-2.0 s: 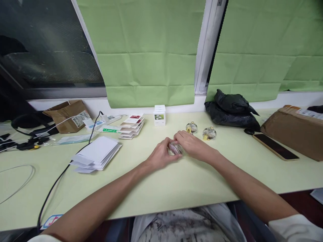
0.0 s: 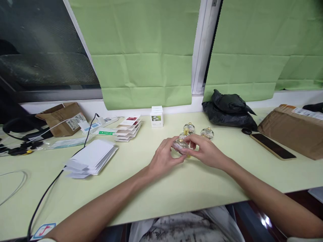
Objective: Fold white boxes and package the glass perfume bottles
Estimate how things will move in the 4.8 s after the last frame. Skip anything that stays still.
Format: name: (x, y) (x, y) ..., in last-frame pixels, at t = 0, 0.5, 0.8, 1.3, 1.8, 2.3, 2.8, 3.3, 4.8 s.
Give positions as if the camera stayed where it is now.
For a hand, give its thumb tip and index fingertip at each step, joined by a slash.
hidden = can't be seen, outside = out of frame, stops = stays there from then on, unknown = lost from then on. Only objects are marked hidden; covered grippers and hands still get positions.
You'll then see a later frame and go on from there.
round glass perfume bottle with pink label: (180, 146) (206, 135) (205, 140) (205, 140) (205, 140) (205, 140) (207, 140) stops
gold bottle cap: (188, 155) (188, 155) (188, 155) (188, 155) (188, 152) (202, 144) stops
left hand: (183, 154)/(180, 137) (177, 150)/(176, 140) (171, 148)/(173, 143) (171, 149)/(172, 143) (171, 149)/(172, 143) (170, 150)/(172, 144) (170, 151)/(172, 144) (171, 151)/(173, 145) (173, 151)/(172, 141)
right hand: (185, 149)/(185, 144) (210, 136)/(208, 133) (210, 141)/(206, 136) (208, 142)/(208, 134) (189, 157)/(187, 152) (203, 148)/(203, 143) (212, 142)/(214, 136) (211, 143)/(212, 138) (184, 142)/(183, 135)

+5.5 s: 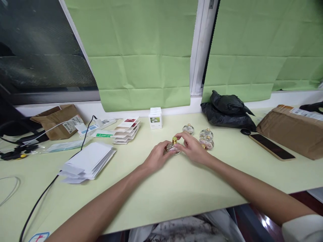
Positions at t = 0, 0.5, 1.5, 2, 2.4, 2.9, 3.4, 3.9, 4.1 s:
round glass perfume bottle with pink label: (173, 147) (173, 147) (169, 145) (170, 145) (170, 146) (176, 141) (183, 136) stops
gold bottle cap: (175, 140) (184, 130) (178, 154) stops
left hand: (176, 150)/(174, 148) (174, 150)/(172, 149) (173, 147)/(170, 147) (172, 147)/(171, 147) (172, 147)/(171, 145) (176, 143)/(174, 139) (183, 138)/(182, 133) (173, 159)/(174, 148) (179, 158)/(175, 151)
right hand: (175, 145)/(175, 139) (185, 133)/(183, 129) (171, 138)/(172, 140) (173, 136)/(173, 139) (183, 139)/(181, 142) (186, 152)/(184, 154) (186, 149)/(184, 152) (187, 149)/(186, 148) (187, 149)/(188, 150)

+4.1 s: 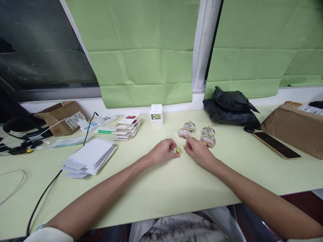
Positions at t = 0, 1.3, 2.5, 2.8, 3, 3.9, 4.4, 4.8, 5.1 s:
gold bottle cap: (178, 151) (181, 138) stops
white box with light green picture: (156, 118) (156, 118) (152, 122) (152, 124) (151, 127) (150, 136) (151, 137) (153, 134) (148, 131)
left hand: (179, 155)/(175, 148) (158, 126)/(152, 119) (159, 125)/(148, 119) (159, 127)/(149, 122) (159, 130)/(148, 124) (158, 140)/(148, 135) (158, 139)/(148, 133) (156, 138)/(152, 131) (151, 134)/(147, 129)
right hand: (187, 146)/(188, 147) (182, 145)/(183, 146) (181, 147)/(183, 149) (181, 147)/(182, 149) (181, 147)/(182, 149) (181, 148)/(182, 149) (181, 148)/(182, 149) (178, 136)/(176, 138) (165, 116)/(159, 110)

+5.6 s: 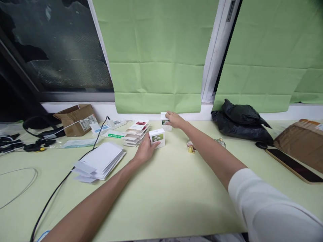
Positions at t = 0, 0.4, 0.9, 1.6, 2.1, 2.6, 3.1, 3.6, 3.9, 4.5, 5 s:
white box with light green picture: (157, 138) (156, 138) (156, 137) (160, 134) (168, 122) stops
white box with dark green flower picture: (167, 123) (174, 126) (171, 125) (182, 128) (193, 116) (187, 138) (178, 156) (176, 152) (176, 152) (177, 152) (174, 155)
white box with dark green flower picture: hidden (165, 121) (165, 121) (178, 124) (187, 111) (178, 132) (167, 151) (164, 143) (165, 141) (164, 137) (164, 137)
left hand: (158, 142)/(154, 138) (157, 141)/(153, 137) (157, 140)/(152, 136) (159, 139)/(156, 133) (165, 128)/(163, 123) (164, 122)/(164, 122) (173, 163)/(172, 146) (166, 152)/(165, 143) (163, 143)/(163, 138) (162, 147)/(157, 137) (171, 161)/(173, 151)
right hand: (167, 124)/(165, 118) (172, 123)/(171, 119) (170, 127)/(166, 115) (181, 129)/(179, 120) (192, 119)/(191, 108) (186, 142)/(180, 129) (176, 160)/(170, 141) (179, 152)/(178, 142) (180, 153)/(177, 143) (181, 154)/(179, 145) (184, 158)/(180, 150)

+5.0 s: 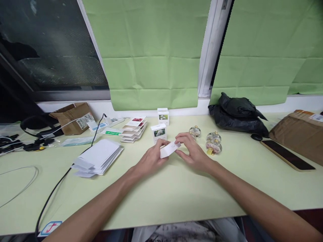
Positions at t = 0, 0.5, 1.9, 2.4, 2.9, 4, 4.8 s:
white box with dark green flower picture: (169, 149) (169, 154) (165, 150) (165, 151) (167, 153) (151, 138) (163, 140)
left hand: (167, 155)/(169, 145) (176, 170)/(171, 146) (170, 158)/(166, 142) (172, 163)/(164, 144) (173, 165)/(165, 146) (153, 141)/(151, 134) (164, 140)/(165, 134)
right hand: (179, 151)/(175, 144) (174, 149)/(174, 146) (180, 152)/(176, 158) (173, 151)/(172, 152) (173, 152)/(176, 151) (187, 150)/(193, 151) (177, 148)/(181, 144)

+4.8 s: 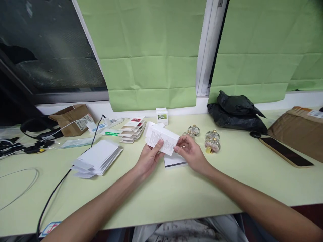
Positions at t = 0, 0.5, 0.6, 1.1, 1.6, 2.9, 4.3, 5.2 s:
white box with dark green flower picture: (161, 139) (161, 139) (161, 139) (164, 140) (164, 138) (167, 145) (170, 134) (168, 146)
left hand: (163, 140)/(163, 134) (163, 141)/(164, 134) (163, 141)/(163, 133) (163, 141)/(166, 136) (165, 142)/(166, 134) (164, 150)/(166, 141) (146, 129)/(147, 130) (164, 142)/(165, 141)

